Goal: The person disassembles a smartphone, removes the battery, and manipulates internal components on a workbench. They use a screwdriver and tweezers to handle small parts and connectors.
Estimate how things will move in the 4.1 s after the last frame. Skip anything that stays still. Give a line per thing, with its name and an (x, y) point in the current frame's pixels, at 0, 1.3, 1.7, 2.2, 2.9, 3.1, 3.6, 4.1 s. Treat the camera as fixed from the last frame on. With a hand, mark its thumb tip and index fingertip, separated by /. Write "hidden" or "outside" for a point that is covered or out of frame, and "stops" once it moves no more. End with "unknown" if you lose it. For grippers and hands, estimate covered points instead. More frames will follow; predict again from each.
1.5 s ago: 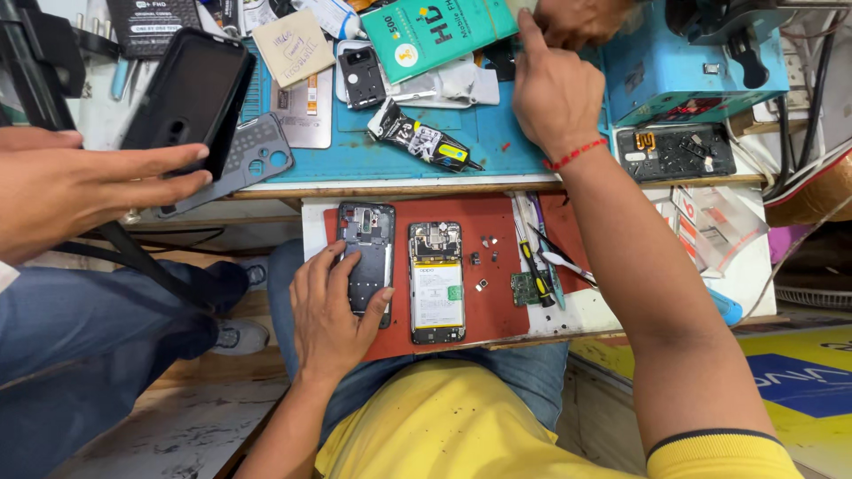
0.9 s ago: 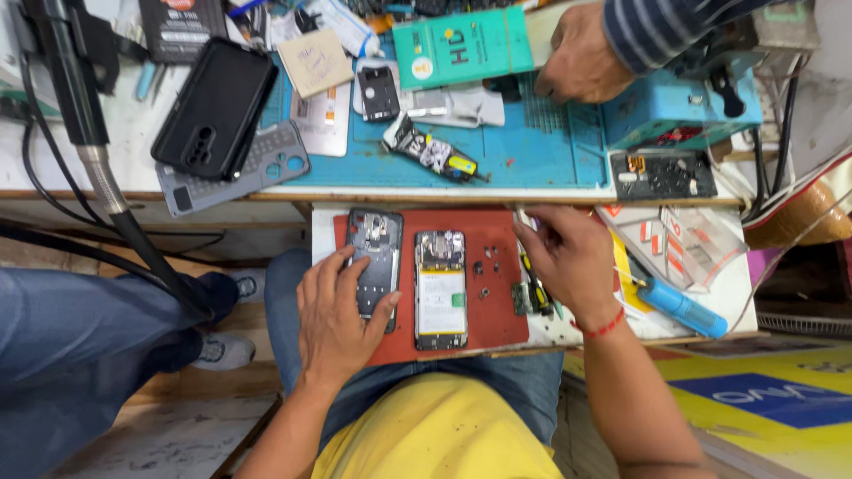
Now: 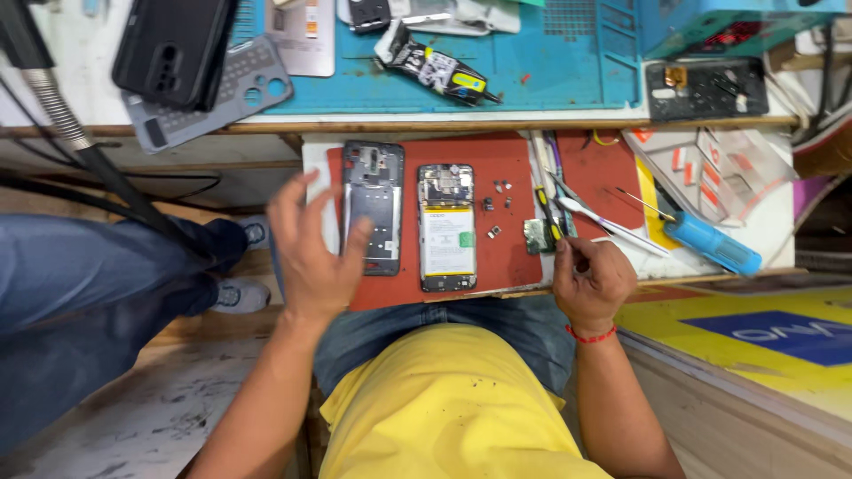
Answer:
black phone case: (170, 44) outside outside hidden hidden hidden hidden hidden
black camera module with flex connector: (487, 204) (487, 204) (487, 204) (487, 204) (499, 217) (503, 213) (485, 227) (486, 229)
left hand: (363, 216)/(332, 182) (281, 51)/(277, 14) (392, 240)/(378, 224) (466, 306)/(459, 268) (466, 250)/(463, 221) (482, 229)/(475, 196) (473, 239)/(478, 224) (476, 237)/(479, 229)
right hand: (562, 241)/(569, 246) (562, 255)/(571, 263) (560, 245)/(568, 237) (523, 216)/(525, 206) (505, 219)/(508, 207) (506, 222)/(510, 210) (492, 235)/(494, 222) (493, 241)/(498, 224)

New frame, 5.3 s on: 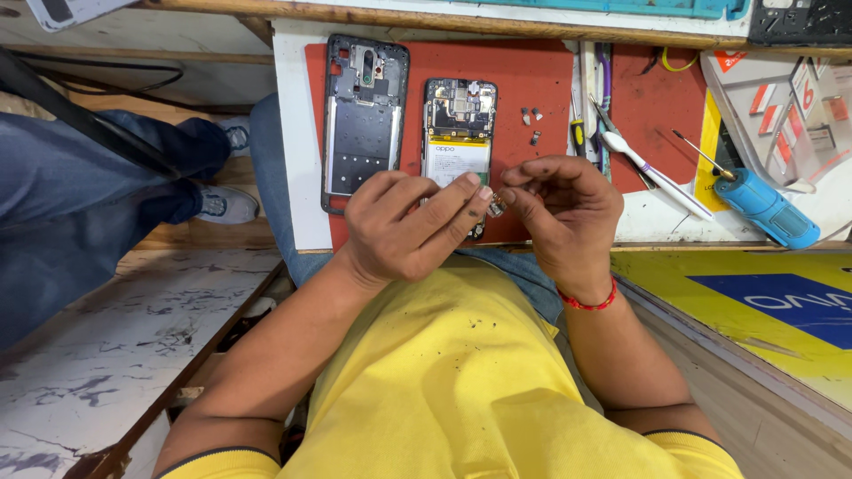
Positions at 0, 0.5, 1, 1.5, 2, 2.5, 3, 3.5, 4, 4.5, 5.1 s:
black camera module with flex connector: (494, 206) (473, 149) (458, 76) (457, 70) (456, 65) (452, 70) hidden hidden hidden hidden hidden
left hand: (470, 198)/(485, 188) (461, 151)/(452, 149) (448, 67)/(440, 66) (434, 66)/(433, 70) (417, 70)/(422, 66) (443, 111)/(441, 79) (449, 95)/(450, 81) (450, 112)/(462, 96) (466, 118)/(470, 117) (440, 99)/(437, 94) (447, 120)/(446, 111)
right hand: (512, 190)/(528, 169) (513, 188)/(535, 159) (519, 166)/(537, 150) (489, 102)/(483, 83) (480, 89)/(477, 70) (475, 86)/(475, 56) (476, 98)/(473, 86) (488, 125)/(495, 105) (483, 138)/(492, 122) (658, 132)/(677, 128) (587, 141)/(591, 134)

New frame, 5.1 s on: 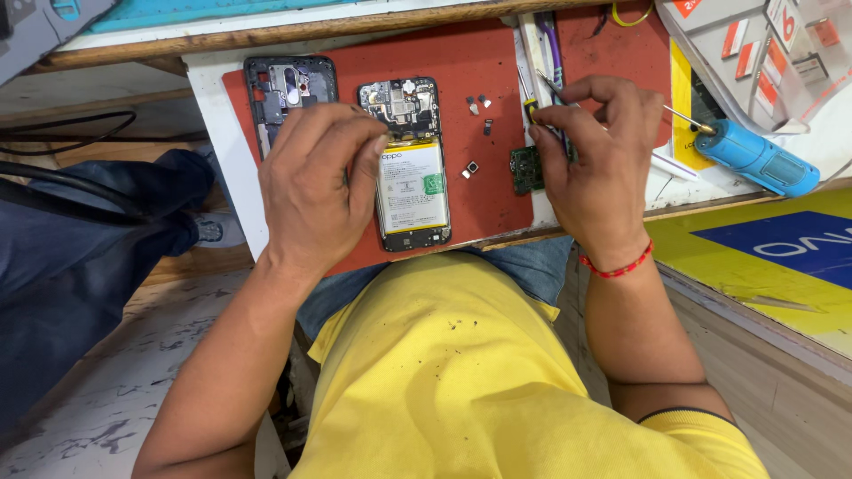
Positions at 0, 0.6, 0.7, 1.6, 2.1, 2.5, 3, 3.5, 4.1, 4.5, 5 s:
black camera module with flex connector: hidden (420, 169) (421, 173) (421, 183) (420, 184) (420, 186) (421, 187) (414, 194) stops
tiny camera module: (487, 126) (487, 126) (487, 126) (483, 131) (493, 123) (490, 117) (486, 121) (399, 91) (390, 91) stops
left hand: (379, 139)/(375, 131) (403, 174)/(399, 164) (404, 178)/(400, 168) (407, 193)/(407, 180) (406, 193)/(406, 180) (405, 194)/(404, 182) (404, 196)/(405, 185) stops
right hand: (540, 130)/(540, 124) (518, 121)/(517, 108) (504, 114)/(502, 100) (488, 144)/(492, 123) (501, 122)/(496, 110) (525, 114)/(520, 102) (496, 125)/(494, 114) (430, 84)/(408, 80) (404, 96)/(394, 82) (396, 96)/(396, 84) (396, 96)/(396, 85)

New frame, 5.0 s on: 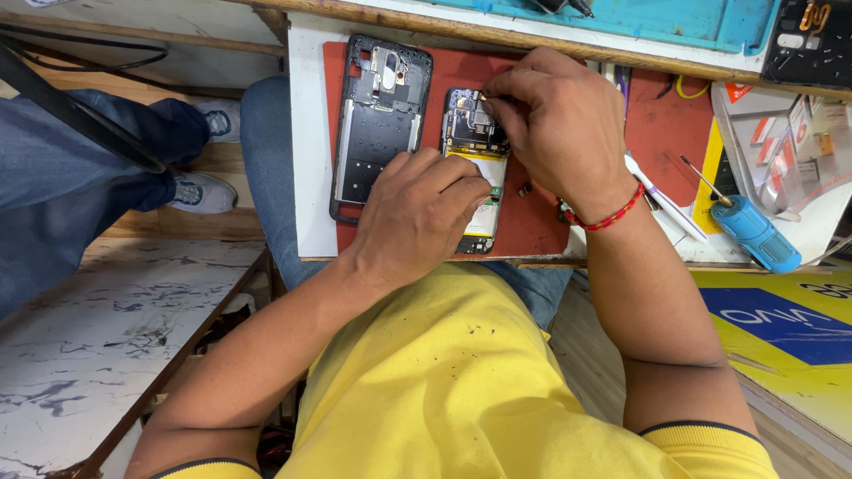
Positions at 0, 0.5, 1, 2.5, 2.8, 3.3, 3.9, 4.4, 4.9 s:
black camera module with flex connector: (495, 198) (495, 199) (494, 198) hidden hidden hidden hidden (479, 93) (494, 88)
left hand: (481, 202)/(481, 191) (481, 203)/(482, 192) (482, 202)/(482, 191) (461, 206)/(467, 195) (454, 224)/(466, 206) (456, 228)/(469, 209) (456, 225)/(467, 210) (472, 86)/(464, 83) (473, 83)/(473, 83)
right hand: (491, 102)/(494, 92) (508, 105)/(499, 96) (511, 116)/(493, 99) (494, 115)/(479, 94) (501, 114)/(477, 98) (511, 116)/(482, 101) (507, 114)/(484, 99) (530, 105)/(530, 94) (506, 116)/(503, 96)

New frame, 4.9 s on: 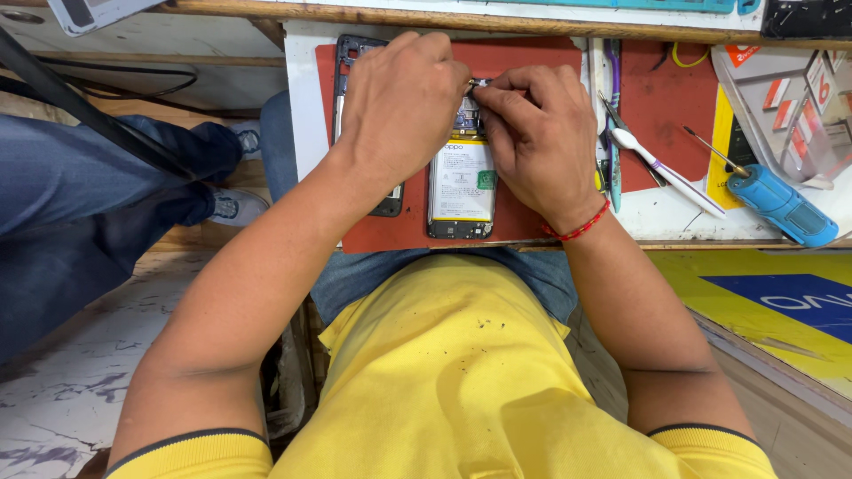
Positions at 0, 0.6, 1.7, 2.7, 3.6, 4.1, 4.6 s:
left hand: (453, 83)/(454, 83) (434, 100)/(437, 91) (441, 127)/(451, 103) (447, 121)/(457, 93) (454, 153)/(451, 128) (456, 169)/(451, 127) (459, 164)/(453, 114)
right hand: (487, 111)/(481, 93) (476, 107)/(476, 92) (487, 104)/(488, 94) (494, 108)/(503, 101) (484, 94)/(486, 93) (472, 91)/(473, 88) (489, 99)/(485, 90)

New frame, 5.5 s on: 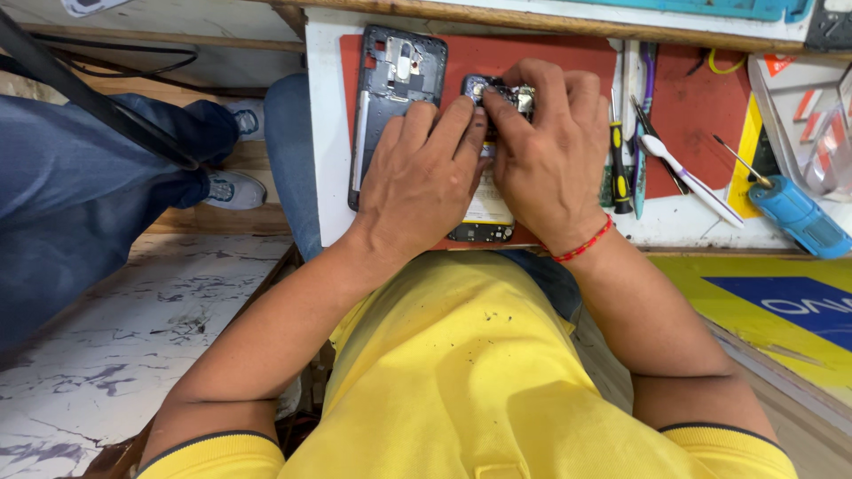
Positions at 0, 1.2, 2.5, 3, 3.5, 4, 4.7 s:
left hand: (477, 159)/(478, 112) (486, 160)/(486, 84) (491, 163)/(476, 98) (491, 160)/(479, 100) (483, 161)/(475, 108) (495, 194)/(488, 147) (495, 206)/(485, 163)
right hand: (508, 123)/(488, 102) (542, 105)/(510, 90) (532, 101)/(505, 95) (528, 103)/(498, 88) (609, 97)/(593, 75) (608, 139)/(606, 128) (539, 141)/(538, 129)

